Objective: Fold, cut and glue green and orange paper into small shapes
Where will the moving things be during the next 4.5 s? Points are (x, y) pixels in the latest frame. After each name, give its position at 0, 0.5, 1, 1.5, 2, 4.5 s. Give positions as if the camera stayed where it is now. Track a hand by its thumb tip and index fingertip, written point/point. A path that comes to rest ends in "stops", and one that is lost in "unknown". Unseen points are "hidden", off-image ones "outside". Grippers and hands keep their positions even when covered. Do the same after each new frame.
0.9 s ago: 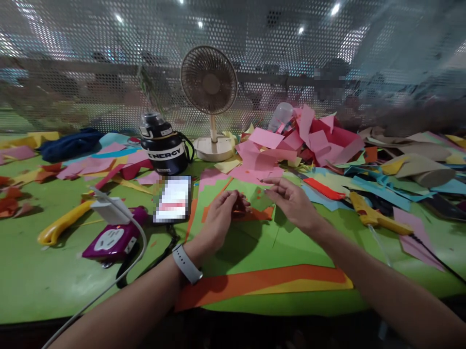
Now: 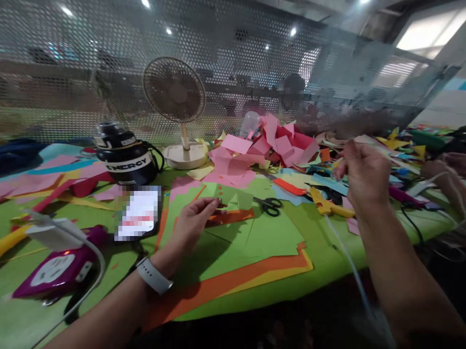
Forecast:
small green paper cutout with orange dots: (234, 199) (230, 197) (226, 192) (220, 190) stops
yellow hot glue gun: (327, 206) (324, 203) (306, 167) (253, 197) (249, 199) hidden
left hand: (223, 201)/(222, 204) (219, 198)/(219, 200) (216, 195)/(217, 197) (215, 195)/(216, 197) (215, 195)/(218, 197) (215, 199)/(218, 199)
right hand: (350, 136)/(342, 158) (334, 212)/(321, 197) (293, 177)/(294, 175) (242, 210)/(237, 207) (238, 209)/(232, 204) unknown

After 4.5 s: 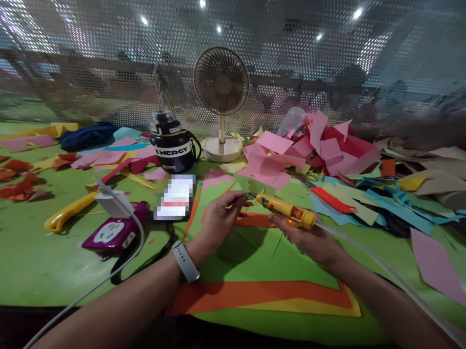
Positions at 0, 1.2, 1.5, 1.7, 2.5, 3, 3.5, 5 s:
small green paper cutout with orange dots: (256, 190) (244, 177) (242, 177) (237, 175) (238, 179) (250, 190) (248, 193) (253, 191)
left hand: (247, 200)/(250, 200) (234, 183)/(232, 185) (232, 182)/(229, 185) (226, 181)/(226, 183) (230, 183)/(230, 186) (248, 197)/(251, 199) stops

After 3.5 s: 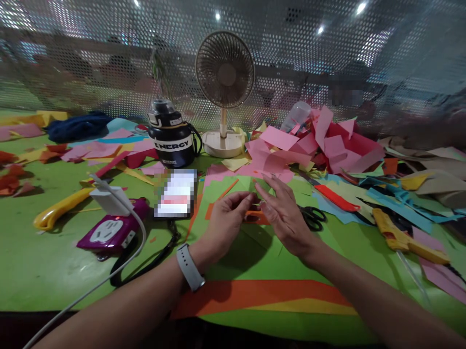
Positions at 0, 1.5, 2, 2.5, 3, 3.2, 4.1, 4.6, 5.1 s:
small green paper cutout with orange dots: (256, 191) (261, 189) (262, 190) (263, 190) (265, 191) (266, 191) (268, 194) stops
right hand: (262, 207)/(251, 185) (271, 197)/(265, 195) (271, 197)/(264, 194) (271, 195)/(268, 187) (271, 195)/(269, 188) (270, 195)/(269, 188) (275, 191)/(274, 179) (269, 197)/(273, 177) (267, 200)/(270, 179)

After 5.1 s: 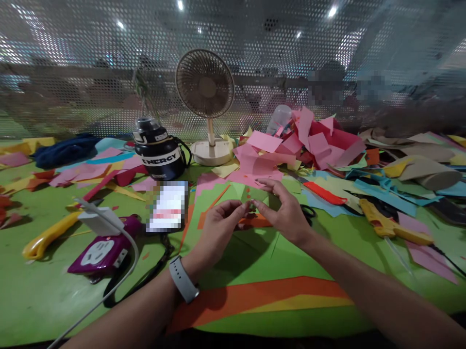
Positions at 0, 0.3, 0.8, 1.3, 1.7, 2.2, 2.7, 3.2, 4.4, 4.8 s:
small green paper cutout with orange dots: (256, 198) (253, 198) (257, 201) (255, 202) (255, 208) (254, 205) (256, 209) (267, 213) (256, 205) (261, 215)
left hand: (250, 205)/(250, 207) (250, 204)/(249, 211) (252, 205)/(249, 214) (249, 200)/(250, 211) (253, 205)/(248, 216) (227, 188)/(235, 212) (252, 204)/(244, 220) (253, 205)/(243, 220) (237, 194)/(236, 198) (243, 195)/(237, 196)
right hand: (255, 202)/(255, 182) (260, 197)/(257, 183) (282, 168)/(282, 187) (252, 195)/(263, 204) (250, 198)/(258, 207) (255, 192)/(272, 207) (250, 204)/(262, 213) (265, 183)/(265, 187) (255, 200)/(255, 203) (254, 201)/(251, 204)

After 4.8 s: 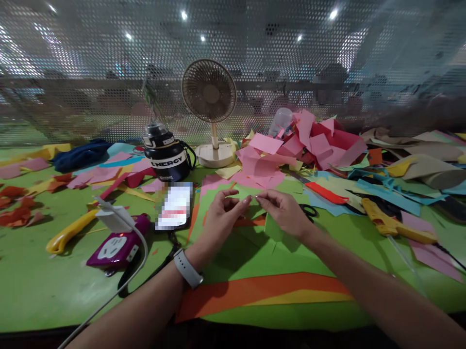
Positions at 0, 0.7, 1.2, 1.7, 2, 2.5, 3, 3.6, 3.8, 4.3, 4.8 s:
small green paper cutout with orange dots: (263, 213) (256, 209) (250, 197) (230, 188) stops
yellow hot glue gun: (389, 225) (389, 225) (389, 225) (389, 225) (389, 225) (388, 214) (405, 187) (279, 198) stops
left hand: (246, 194)/(240, 196) (228, 187)/(231, 185) (265, 218)/(263, 216) (250, 201)/(247, 202) (246, 200)/(242, 198) (250, 200)/(246, 200) stops
right hand: (256, 200)/(254, 202) (255, 203)/(250, 194) (258, 192)/(255, 180) (371, 172)/(360, 166) (406, 240)/(379, 218) (401, 223)/(389, 212) (369, 195)/(367, 191) (274, 212)/(263, 212) (280, 215)/(266, 213) (272, 216)/(265, 211) (270, 211)/(262, 207)

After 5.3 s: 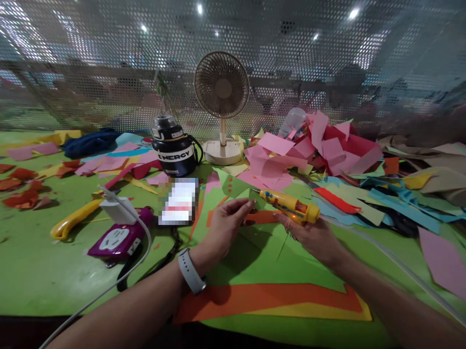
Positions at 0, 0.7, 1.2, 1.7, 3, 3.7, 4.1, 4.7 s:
yellow hot glue gun: (291, 207) (291, 207) (292, 205) (292, 206) (385, 227) stops
left hand: (258, 203)/(256, 204) (259, 204)/(256, 203) (258, 204)/(256, 202) (256, 204)/(256, 203) (245, 194)/(238, 191) (239, 192)/(235, 190) (241, 192)/(236, 190) (255, 202)/(249, 201)
right hand: (277, 215)/(269, 210) (276, 216)/(270, 211) (275, 216)/(272, 215) (275, 216)/(270, 212) (391, 231)/(389, 225) (252, 223)/(252, 204) (246, 220)/(249, 210) (274, 192)/(257, 185)

